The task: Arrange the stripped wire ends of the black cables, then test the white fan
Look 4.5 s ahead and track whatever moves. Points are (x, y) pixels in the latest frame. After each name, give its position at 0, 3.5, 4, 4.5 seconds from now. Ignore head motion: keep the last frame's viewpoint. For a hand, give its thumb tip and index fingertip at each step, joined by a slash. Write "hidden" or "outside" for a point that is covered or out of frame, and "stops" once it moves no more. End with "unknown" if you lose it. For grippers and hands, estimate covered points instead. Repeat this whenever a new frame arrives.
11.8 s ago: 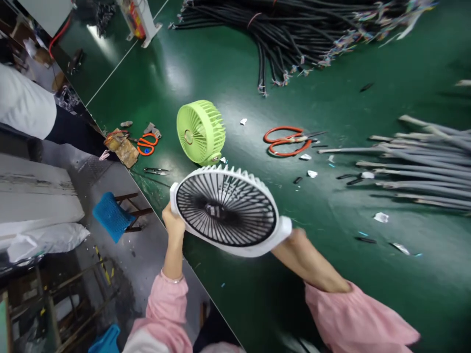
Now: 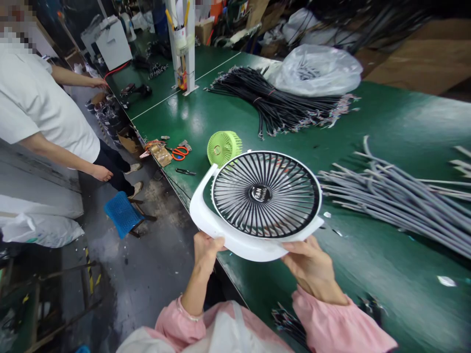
left hand: (225, 236)/(224, 229) (223, 240)/(221, 232) (222, 241)/(222, 234) (211, 227)/(204, 220)

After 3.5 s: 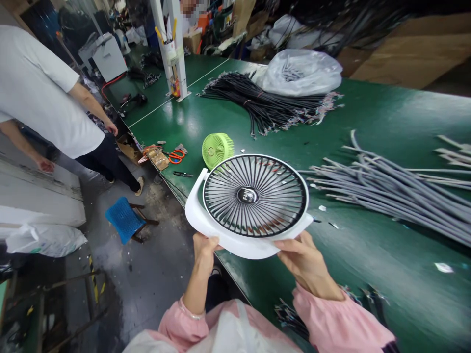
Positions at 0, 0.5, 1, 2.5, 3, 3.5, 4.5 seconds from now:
white desk fan: (250, 204) (249, 204) (242, 201) (188, 186) (190, 175) (188, 179) (184, 162)
left hand: (219, 238)/(218, 231) (218, 239)/(218, 232) (206, 226)/(201, 220) unknown

